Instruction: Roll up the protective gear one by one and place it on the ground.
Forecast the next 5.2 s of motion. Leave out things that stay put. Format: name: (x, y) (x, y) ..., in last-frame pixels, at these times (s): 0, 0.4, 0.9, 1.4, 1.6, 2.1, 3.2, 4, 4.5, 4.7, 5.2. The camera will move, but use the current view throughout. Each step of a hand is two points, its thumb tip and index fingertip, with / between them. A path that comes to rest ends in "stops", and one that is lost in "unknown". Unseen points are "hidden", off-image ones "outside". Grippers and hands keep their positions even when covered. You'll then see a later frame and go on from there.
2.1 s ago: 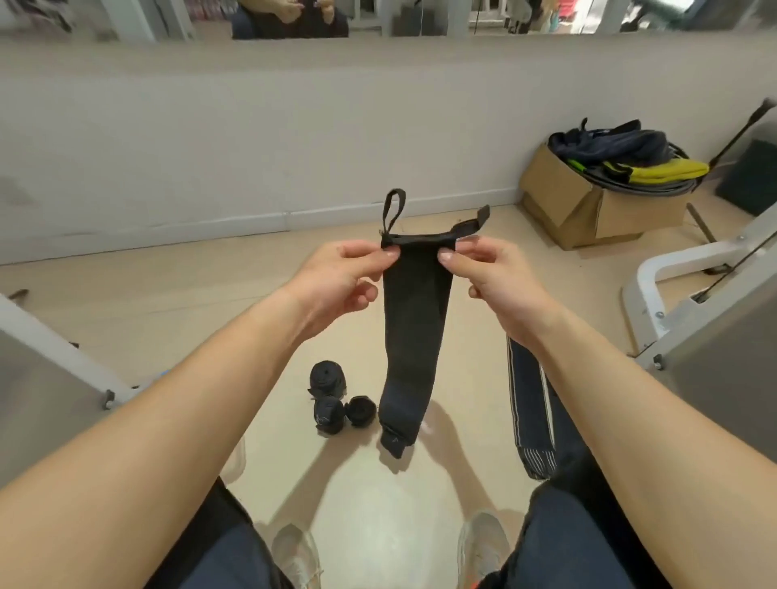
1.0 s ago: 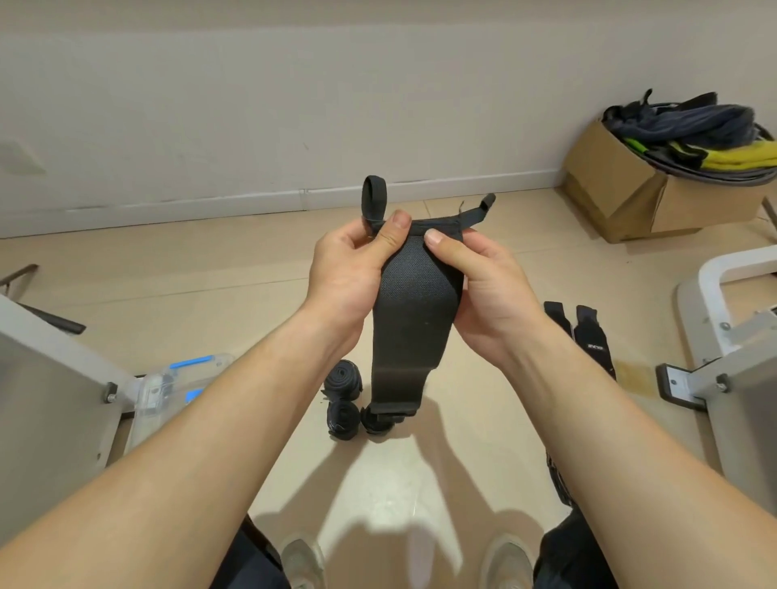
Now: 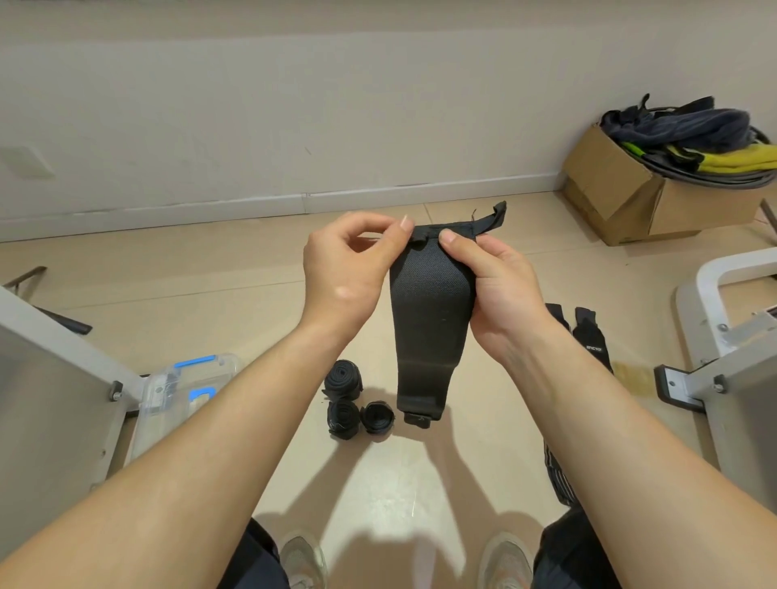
black wrist wrap with thumb loops: (431, 316) (422, 323) (411, 320) (406, 324) (400, 338) (384, 361) (404, 387) (410, 385) (417, 351) (419, 351) (437, 348)
left hand: (406, 222)/(403, 228) (440, 239)/(424, 233) (414, 237)/(412, 238) (406, 240)/(406, 244) (407, 256)/(412, 261) (411, 293)/(416, 298) (429, 327)/(432, 332) (436, 314)/(441, 317) (436, 284)/(431, 286) (442, 279)/(436, 284) (451, 261)/(443, 268)
right hand: (439, 238)/(438, 241) (426, 248)/(423, 249) (467, 221)/(445, 233) (476, 241)/(460, 212) (475, 228)/(444, 237) (481, 305)/(462, 299) (505, 362)/(500, 344) (510, 308)/(509, 302) (499, 300)/(491, 292) (479, 276)/(491, 289) (460, 275)/(472, 253)

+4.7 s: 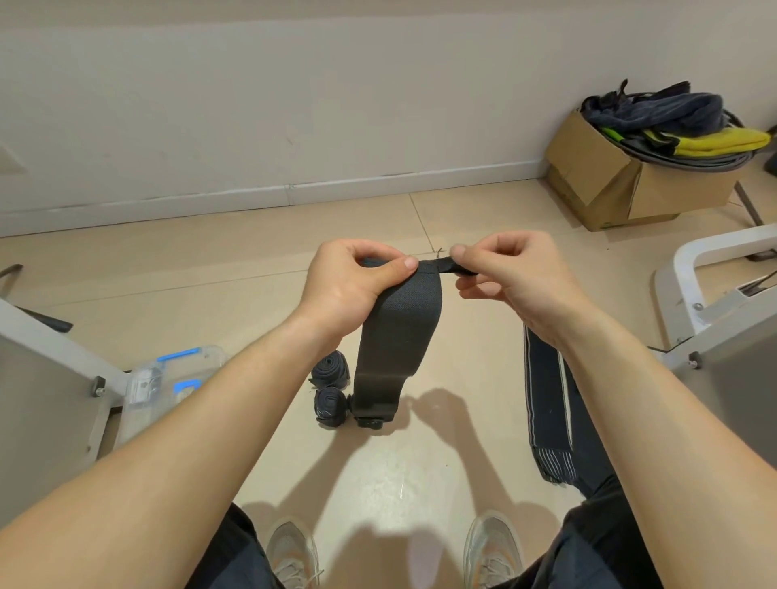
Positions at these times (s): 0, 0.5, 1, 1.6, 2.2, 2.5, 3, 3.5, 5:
black wrist wrap with thumb loops: (395, 330) (412, 327) (406, 322) (416, 332) (425, 337) (419, 333) (409, 334) (408, 331) (425, 314)
left hand: (415, 259)/(410, 264) (425, 240)/(417, 248) (425, 239)/(419, 242) (421, 245)/(401, 244) (413, 253)/(417, 257) (410, 255)/(423, 262) (416, 254)/(415, 255) (408, 263)/(408, 245) (408, 267)/(413, 242)
right hand: (452, 254)/(464, 268) (434, 255)/(444, 232) (427, 249)/(440, 239) (428, 253)/(419, 249) (421, 256)/(426, 260) (416, 259)/(423, 259) (417, 264)/(429, 255) (427, 240)/(410, 263) (423, 243)/(415, 243)

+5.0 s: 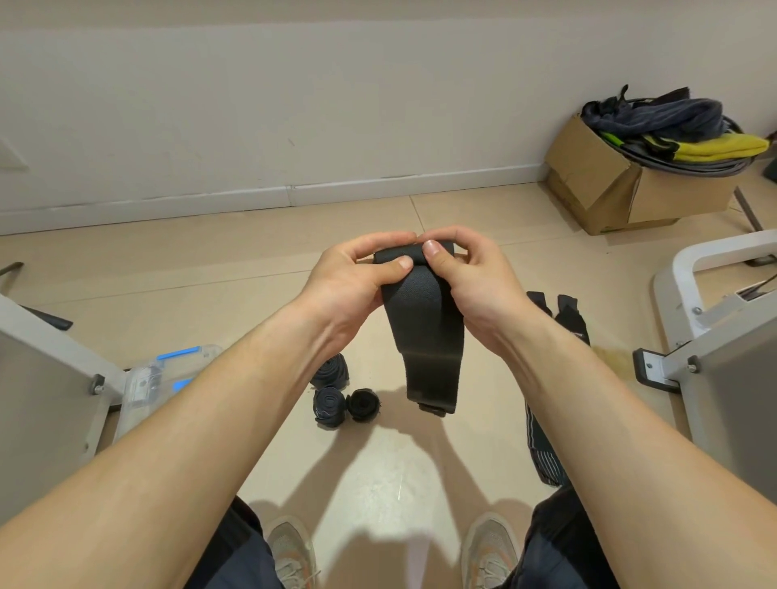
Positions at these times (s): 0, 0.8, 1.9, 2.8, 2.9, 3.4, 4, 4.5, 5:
black wrist wrap with thumb loops: (425, 313) (414, 305) (415, 295) (401, 300) (406, 299) (411, 303) (399, 310) (403, 315) (397, 305)
left hand: (408, 266)/(413, 241) (401, 256)/(401, 239) (399, 254)/(396, 232) (385, 221)/(391, 246) (388, 229)/(393, 238) (408, 231)/(403, 229) (392, 244)/(394, 232) (393, 226)/(408, 245) (386, 236)/(379, 237)
right hand: (423, 243)/(415, 243) (425, 221)/(414, 249) (427, 216)/(410, 240) (410, 242)/(410, 231) (412, 229)/(412, 231) (432, 224)/(405, 249) (414, 231)/(403, 248) (412, 240)/(407, 253) (407, 239)/(398, 252)

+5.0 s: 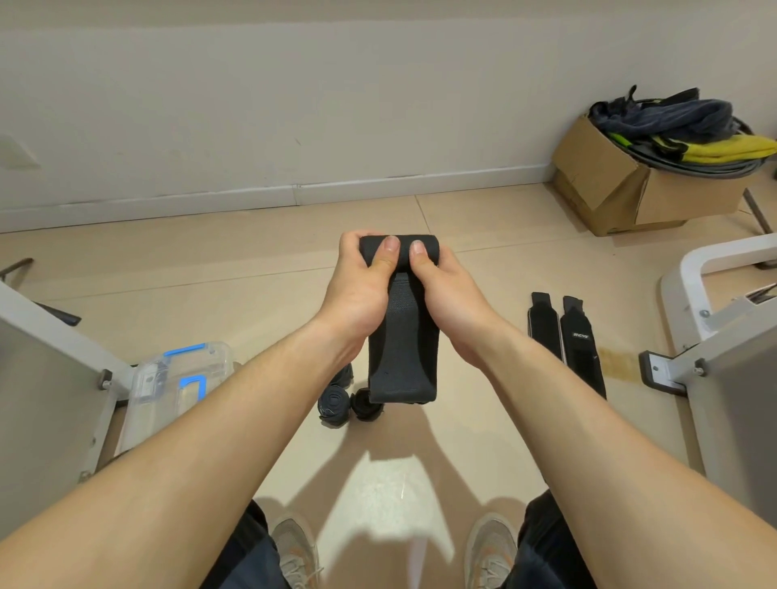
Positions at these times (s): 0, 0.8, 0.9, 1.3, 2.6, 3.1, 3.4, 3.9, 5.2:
black wrist wrap with thumb loops: (403, 304) (406, 316) (407, 313) (420, 311) (412, 290) (403, 295) (400, 290) (373, 268) (395, 289)
left hand: (393, 235)/(386, 235) (395, 218)/(406, 249) (395, 224)/(394, 248) (405, 246)/(405, 231) (409, 254)/(406, 223) (393, 225)/(413, 248) (390, 233)/(393, 236) (329, 214)/(328, 219) (389, 277)/(389, 235)
right hand: (414, 238)/(405, 251) (413, 250)/(408, 237) (412, 246)/(406, 231) (430, 220)/(401, 252) (422, 222)/(410, 238) (405, 244)/(407, 231) (400, 247)/(410, 227) (397, 268)/(400, 293) (420, 226)/(414, 242)

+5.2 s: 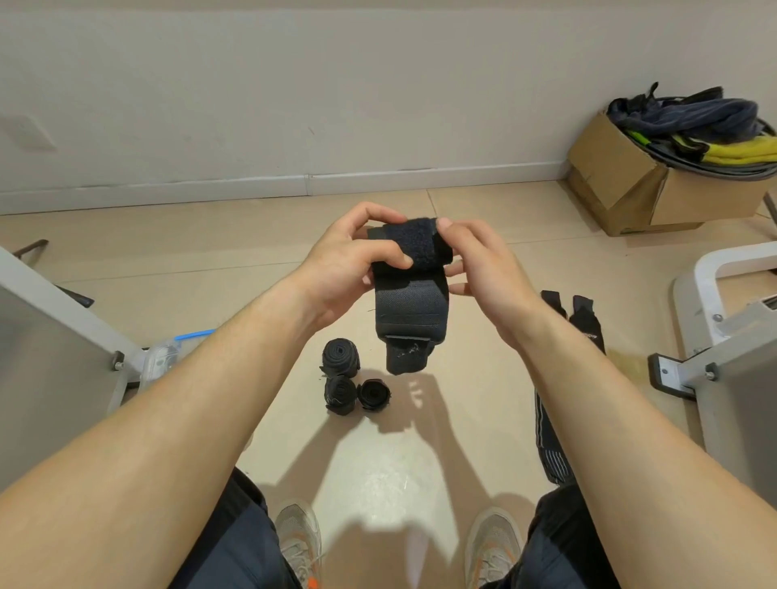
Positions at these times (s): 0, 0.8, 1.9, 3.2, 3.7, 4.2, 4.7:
black wrist wrap with thumb loops: (410, 279) (411, 298) (394, 285) (428, 261) (426, 272) (430, 277) (443, 289)
left hand: (405, 268)/(406, 226) (413, 247)/(431, 257) (386, 224)/(396, 240) (415, 260)/(434, 243) (422, 286)/(428, 258) (434, 294)/(413, 243) (450, 310)/(447, 244)
right hand: (439, 216)/(430, 234) (417, 254)/(420, 243) (428, 304)/(406, 276) (430, 265)/(442, 249) (432, 278)/(436, 265) (439, 250)/(446, 260) (442, 255)/(466, 254)

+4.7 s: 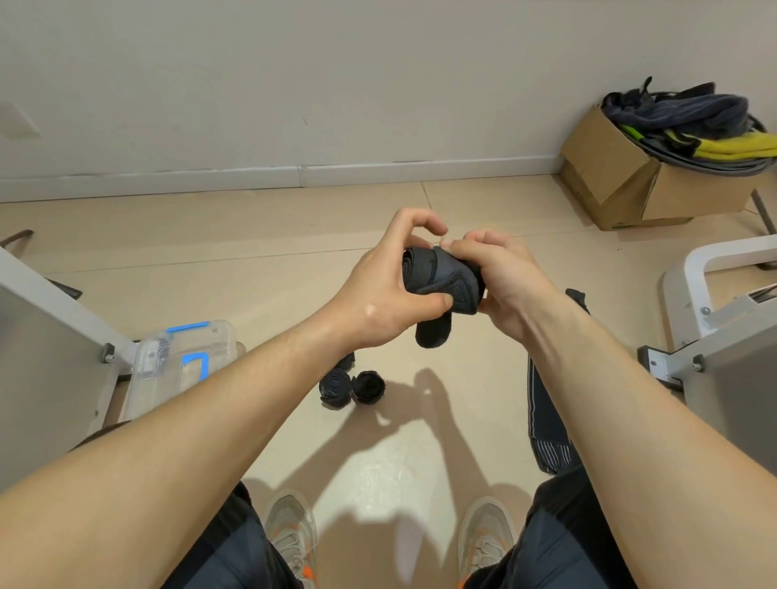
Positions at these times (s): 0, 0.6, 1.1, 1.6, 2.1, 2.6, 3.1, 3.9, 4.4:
black wrist wrap with thumb loops: (439, 279) (395, 233) (382, 237) (405, 224) (403, 229) (407, 244) (396, 290) (368, 332) (372, 319)
left hand: (447, 300)/(445, 234) (389, 228)/(390, 222) (373, 210)/(382, 227) (398, 224)/(379, 208) (397, 218)/(394, 202) (441, 251)/(411, 223) (403, 257)/(388, 266) (370, 297)/(362, 320) (372, 311)/(356, 310)
right hand: (439, 245)/(463, 245) (435, 239)/(440, 243) (406, 275)/(414, 268) (418, 243)/(431, 234) (440, 248)/(439, 227) (421, 231)/(449, 241) (403, 249)/(389, 256) (374, 301)/(366, 317) (380, 314)/(379, 319)

